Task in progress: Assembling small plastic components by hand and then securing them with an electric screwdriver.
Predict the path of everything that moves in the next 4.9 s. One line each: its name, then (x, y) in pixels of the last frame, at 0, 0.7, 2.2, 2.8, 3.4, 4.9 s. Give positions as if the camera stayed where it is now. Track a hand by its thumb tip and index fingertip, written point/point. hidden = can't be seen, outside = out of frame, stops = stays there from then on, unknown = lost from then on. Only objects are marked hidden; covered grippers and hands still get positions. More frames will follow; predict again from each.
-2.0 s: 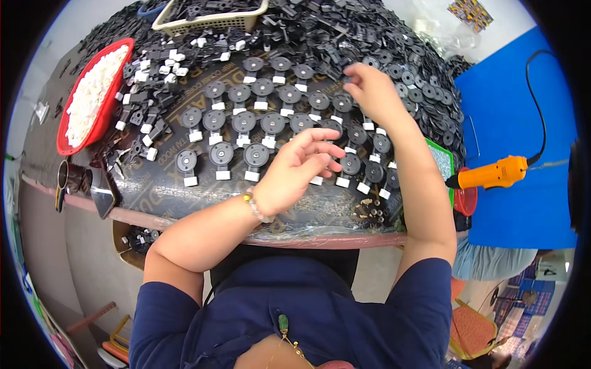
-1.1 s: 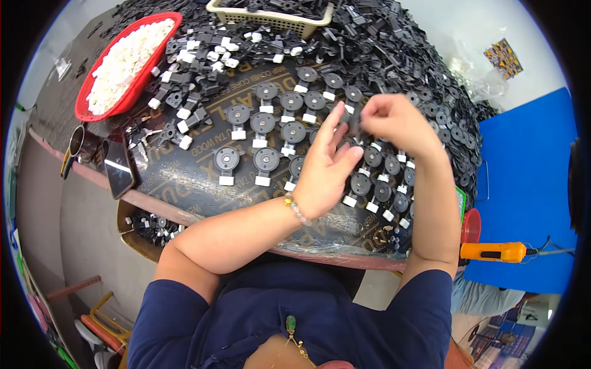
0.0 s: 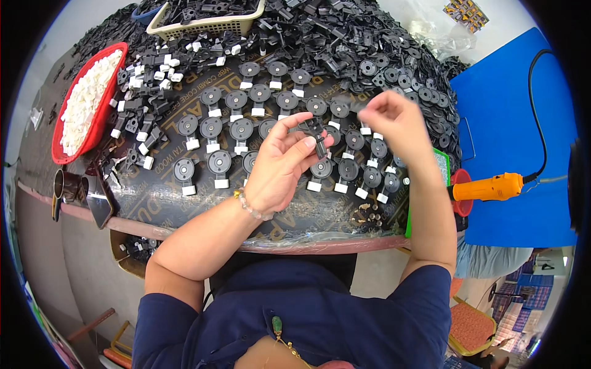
black plastic bracket: (315, 134) (331, 161) (106, 183) (133, 179) (226, 174) (310, 142)
black plastic slider piece: (362, 113) (344, 174) hidden hidden hidden hidden
white plastic cap: hidden hidden hidden (93, 111) hidden (332, 155)
left hand: (311, 138)/(311, 116) (327, 158)/(334, 142) (120, 187)/(116, 176) (141, 186)/(134, 177) (218, 191)/(218, 164) (301, 145)/(301, 121)
right hand: (361, 115)/(367, 111) (329, 201)/(348, 163) (107, 183)/(104, 171) (91, 113)/(90, 109) (237, 192)/(234, 160) (334, 158)/(330, 147)

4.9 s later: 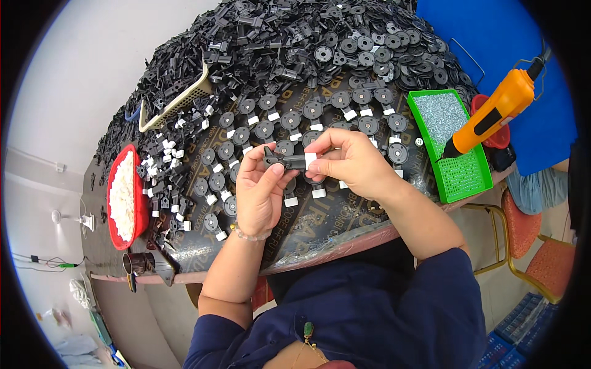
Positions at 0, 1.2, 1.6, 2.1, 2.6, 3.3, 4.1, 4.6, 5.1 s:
black plastic bracket: (284, 161) (271, 160) (275, 164) (271, 159) (275, 162) (293, 174) (305, 178) (295, 180) (276, 168)
white plastic cap: (311, 161) (283, 178) (291, 179) (290, 172) (296, 169) (303, 195) (314, 205) (298, 203) (284, 191)
small metal ring: hidden hidden hidden hidden (344, 202) (323, 176) (315, 177) (306, 175) (288, 162)
left hand: (278, 167)/(270, 147) (265, 160)/(270, 145) (276, 162)/(277, 145) (276, 163)/(274, 144) (280, 163)/(278, 144) (310, 182)/(301, 156) (320, 188)/(318, 161) (305, 177)/(307, 158) (286, 162)/(289, 146)
right hand: (312, 164)/(307, 155) (403, 190)/(404, 184) (398, 192)/(396, 187) (357, 204)/(357, 200) (348, 202)/(349, 198) (331, 173)/(330, 172) (324, 177)/(323, 174) (388, 54)/(391, 50) (386, 52)/(387, 44)

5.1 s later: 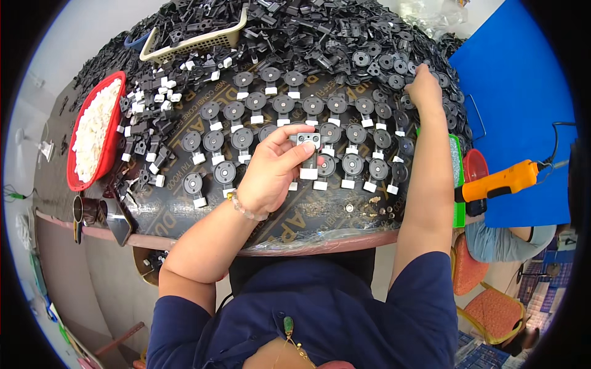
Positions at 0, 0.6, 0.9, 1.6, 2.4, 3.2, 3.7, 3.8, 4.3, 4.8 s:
black plastic bracket: (308, 148) (311, 158) (308, 165) (167, 205) (174, 203) stops
white plastic cap: (308, 173) (309, 173) (306, 176) (170, 212) (177, 210) stops
black plastic disc: (413, 77) (315, 144) (315, 153) (166, 195) (170, 192) stops
small metal ring: hidden hidden hidden hidden hidden (327, 138) (296, 142) (297, 143) (287, 142) (286, 136)
left hand: (310, 145)/(314, 129) (295, 136)/(315, 128) (306, 140)/(318, 132) (170, 193)/(166, 182) (153, 151)/(145, 126) (296, 152)/(294, 123) (297, 149)/(297, 127) (296, 149)/(297, 128) (286, 141)/(292, 129) (276, 133)/(286, 121)
right hand: (415, 83)/(418, 76) (330, 160)/(326, 143) (329, 166)/(327, 148) (346, 138)/(344, 120) (380, 183)/(381, 179) (334, 145)/(335, 141) (312, 115)/(311, 113) (319, 103)/(319, 100) (370, 65)/(373, 55) (365, 56)/(365, 39)

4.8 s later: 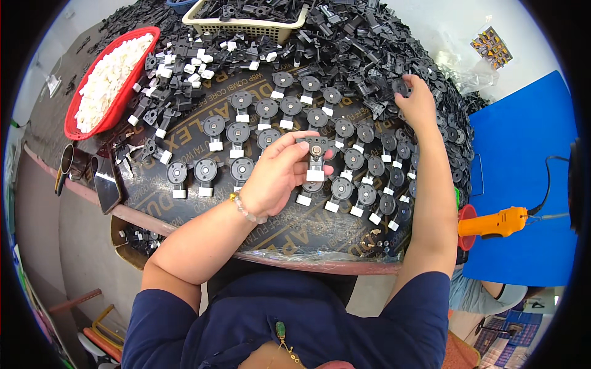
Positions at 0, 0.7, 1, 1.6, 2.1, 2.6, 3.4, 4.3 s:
black bracket with white cap: (316, 157) (315, 154) (312, 154) (318, 155) (313, 156) (301, 141) (304, 105) (212, 106)
black plastic disc: (403, 89) (327, 135) (320, 135) (321, 138) (316, 140) (302, 122) (308, 85) (214, 95)
left hand: (308, 145)/(319, 136) (306, 139)/(316, 127) (303, 135)/(314, 127) (303, 137)/(312, 125) (303, 135)/(309, 127) (283, 120)/(294, 116) (272, 129)/(282, 102) (326, 229)/(339, 192)
right hand: (401, 94)/(406, 78) (332, 156)/(331, 137) (330, 152)/(328, 115) (311, 152)/(328, 124) (314, 155)/(325, 124) (309, 146)/(298, 106) (309, 104)/(303, 69) (162, 157)/(161, 134)

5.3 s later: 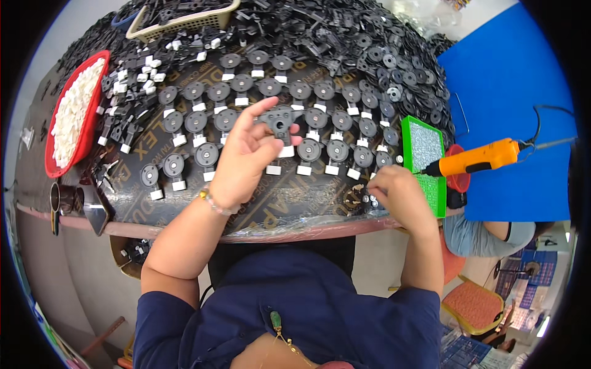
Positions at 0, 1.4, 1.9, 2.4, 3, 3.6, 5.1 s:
black bracket with white cap: (280, 129) (293, 150) (280, 148) (281, 142) (279, 134) (277, 137) (214, 70)
small metal ring: (368, 189) (291, 139) (282, 140) (282, 136) (281, 125) hidden hidden
black plastic disc: hidden hidden hidden (393, 72) (294, 104) (284, 119) (216, 60)
left hand: (280, 144)/(276, 102) (292, 153)/(295, 123) (281, 137)/(286, 124) (279, 133)/(284, 120) (270, 122)/(280, 109) (262, 120)/(274, 105) (287, 161)/(286, 119)
right hand: (373, 190)/(374, 185) (304, 140)/(295, 134) (381, 85)/(389, 80) (393, 72)/(391, 68) (298, 120)/(297, 99) (285, 136)/(284, 102) (208, 67)/(215, 52)

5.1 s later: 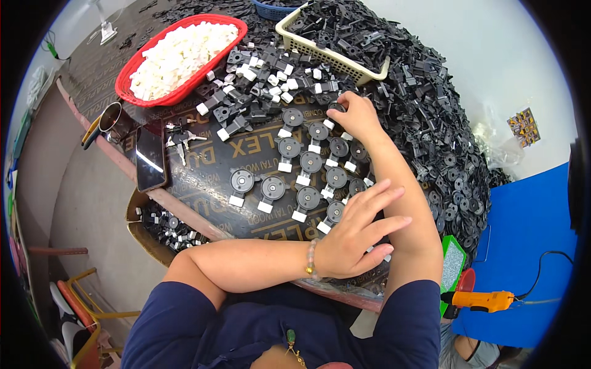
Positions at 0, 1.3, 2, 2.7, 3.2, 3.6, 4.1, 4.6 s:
black plastic disc: (337, 108) hidden (346, 116) stops
black bracket with white cap: hidden (332, 86) (385, 215) (378, 234) (377, 231) (375, 227) (377, 222) (377, 221)
small metal ring: hidden hidden (400, 280) (394, 260) (390, 246) (386, 235) (381, 219) (380, 211)
left hand: (388, 247)/(406, 219) (382, 218)/(390, 183) (376, 223)/(384, 213) (374, 243)/(385, 210) (377, 238)/(384, 215) (379, 222)/(383, 211) (373, 213)/(382, 203) (374, 213)/(382, 204)
right hand: (331, 111)/(342, 102) (341, 96)/(336, 82) (403, 283)/(406, 279) (396, 265)/(399, 263) (406, 219)/(407, 212) (440, 197)/(440, 191) (382, 231)/(387, 221) (383, 227)/(389, 219)

